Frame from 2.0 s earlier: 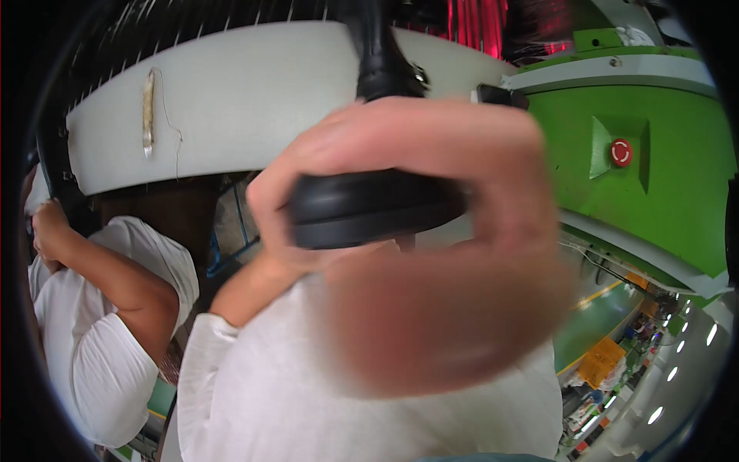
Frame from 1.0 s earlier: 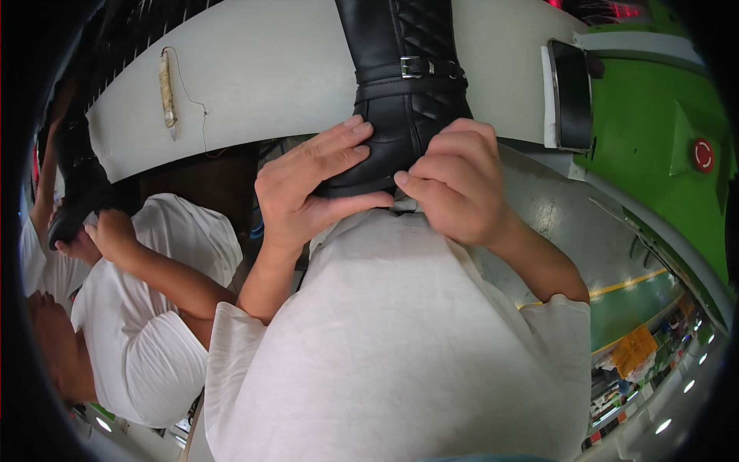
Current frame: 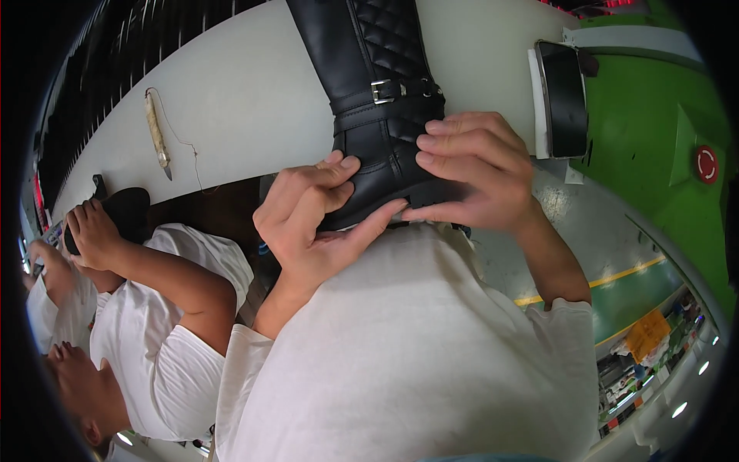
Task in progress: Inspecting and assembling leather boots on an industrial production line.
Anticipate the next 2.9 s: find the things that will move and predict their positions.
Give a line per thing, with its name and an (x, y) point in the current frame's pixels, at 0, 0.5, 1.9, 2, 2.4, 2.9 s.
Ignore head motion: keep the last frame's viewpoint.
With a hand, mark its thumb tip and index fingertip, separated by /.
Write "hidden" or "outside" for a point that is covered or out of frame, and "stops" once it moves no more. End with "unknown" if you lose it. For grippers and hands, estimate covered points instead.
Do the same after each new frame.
black leather boot with buckles: (381, 106) (373, 91) (446, 193) (444, 194) (441, 150) (207, 178)
left hand: (394, 199)/(342, 200) (361, 194)/(309, 187) (340, 79)/(305, 2) (339, 76)/(306, 16) (327, 19)/outside (197, 98)/(183, 74)
right hand: (415, 207)/(426, 157) (423, 97)/(406, 77) (390, 172)/(420, 98) (389, 171)/(417, 98) (385, 150)/(413, 91) (307, 219)/(260, 189)

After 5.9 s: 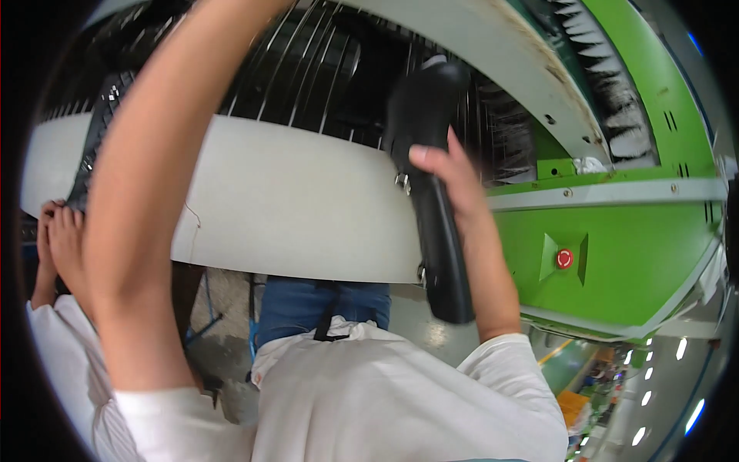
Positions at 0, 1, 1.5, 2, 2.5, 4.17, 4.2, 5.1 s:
black leather boot with buckles: (430, 185) (393, 264) (426, 258) (426, 261) (432, 261) (447, 301) (444, 302) (396, 323)
black rubber sole: hidden hidden hidden hidden (569, 47) (382, 198) (382, 198) (419, 161)
left hand: outside (520, 172)/(529, 150) (613, 126)/(609, 114) (600, 101)/(601, 95) unknown
right hand: (419, 151)/(424, 122) (414, 214)/(388, 183) (451, 199)/(414, 194) (454, 202)/(415, 198) (461, 200)/(420, 203) (500, 234)/(428, 207) (496, 242)/(426, 216) (422, 289)/(388, 255)

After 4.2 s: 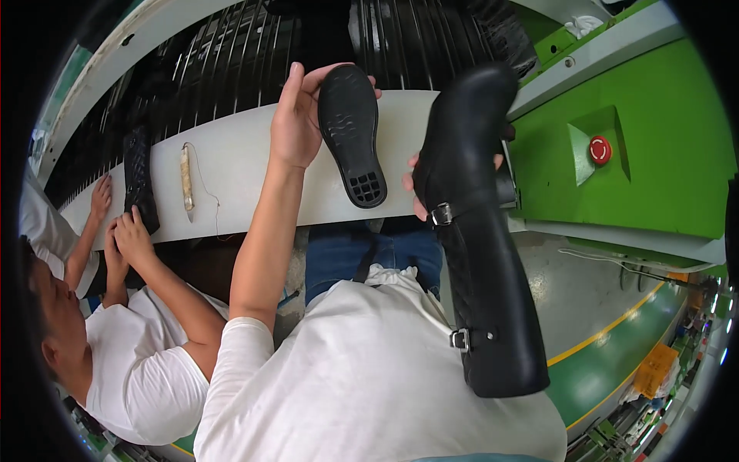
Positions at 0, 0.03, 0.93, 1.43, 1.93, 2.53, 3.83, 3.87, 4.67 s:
black leather boot with buckles: (476, 229) (473, 229) (392, 255) (387, 255) (388, 258) (388, 258) (385, 263) stops
black rubber sole: (351, 134) (351, 134) (347, 85) (351, 101) (352, 108) (351, 107) (347, 114) stops
left hand: (294, 63)/(355, 65) (296, 62)/(356, 65) (267, 77)/(363, 69) (369, 144)/(368, 87) (373, 147)/(366, 92) (369, 148)/(365, 91) (364, 154)/(359, 99) (363, 154)/(358, 100) (367, 161)/(360, 101)
right hand: (507, 134)/(417, 129) (508, 146)/(415, 138) (422, 214)/(385, 188) (415, 217)/(380, 191) (414, 219)/(383, 191) (412, 220)/(387, 189) (410, 223)/(382, 193) stops

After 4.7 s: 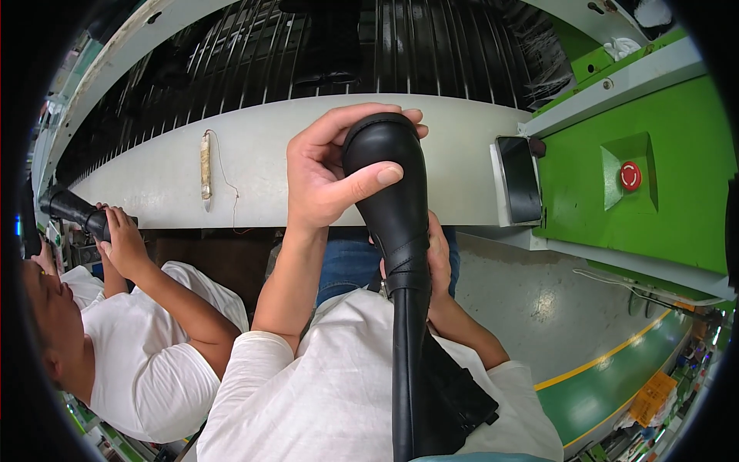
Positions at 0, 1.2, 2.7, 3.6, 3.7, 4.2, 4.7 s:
black leather boot with buckles: (406, 277) (409, 283) (412, 312) (403, 186) (390, 188) (377, 190) (380, 184)
black rubber sole: (379, 119) (373, 131) (377, 218) (394, 302) (401, 294) (389, 290) (380, 287)
left hand: (396, 170)/(394, 104) (386, 189)/(372, 118) (346, 284)/(345, 215) (361, 306)/(342, 244) (375, 310)/(355, 249) (406, 296)/(390, 239) (401, 291)/(390, 238)
right hand: (438, 235)/(405, 201) (436, 245)/(409, 196) (408, 272)/(405, 223) (452, 168)/(443, 157) (443, 165)/(440, 164) (407, 285)/(416, 259) (399, 275)/(416, 261)

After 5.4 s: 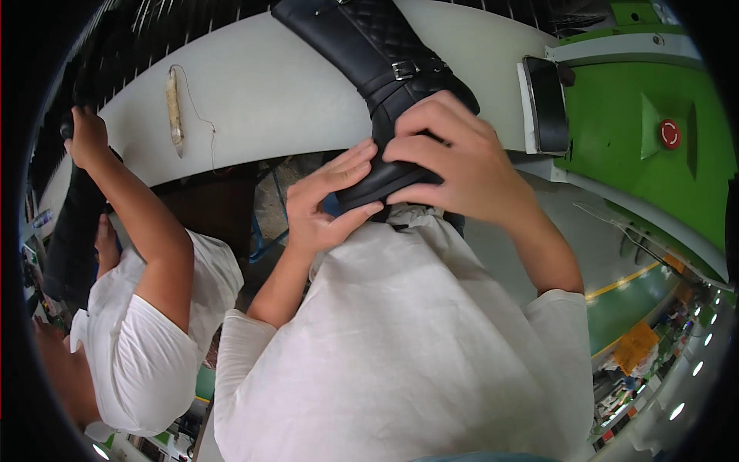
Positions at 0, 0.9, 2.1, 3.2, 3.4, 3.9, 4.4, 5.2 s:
black leather boot with buckles: (395, 88) (415, 89) (518, 143) (539, 198) (553, 134) (455, 25) (413, 16) (278, 10)
black rubber sole: (398, 187) (411, 186) (402, 235) hidden hidden hidden hidden hidden
left hand: (377, 203)/(366, 162) (419, 204)/(395, 164) (221, 158)/(344, 173) (397, 136)/(398, 71) (228, 64)/(373, 8) (452, 174)/(403, 91) (436, 190)/(441, 122) (454, 260)/(478, 251)
right hand: (399, 193)/(399, 155) (431, 186)/(437, 171) (516, 170)/(534, 112) (490, 211)/(551, 154) (486, 170)/(535, 85) outside unknown

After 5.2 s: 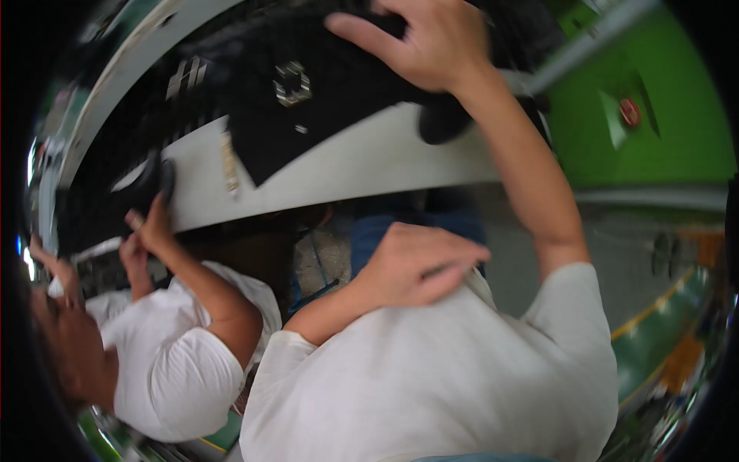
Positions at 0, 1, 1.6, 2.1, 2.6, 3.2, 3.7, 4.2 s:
black leather boot with buckles: (323, 87) (379, 91) (398, 87) (414, 77) (424, 82) (426, 77) (440, 125) (402, 108)
black rubber sole: hidden (476, 90) (468, 89) (458, 75) (473, 82) (481, 82) (501, 128) (460, 119)
left hand: (462, 266)/(480, 254) (420, 113)/(382, 70) (430, 115)/(402, 66) (417, 104)/(399, 55) (432, 111)/(415, 61) (450, 109)/(426, 61) (444, 164)/(440, 99) (405, 143)/(407, 81)
right hand: (340, 24)/(400, 30) (507, 76)/(463, 51) (489, 70)/(461, 61) (496, 58)/(459, 51) (511, 70)/(467, 58) (508, 68)/(473, 58) (510, 122)/(494, 92) (430, 132)/(452, 82)

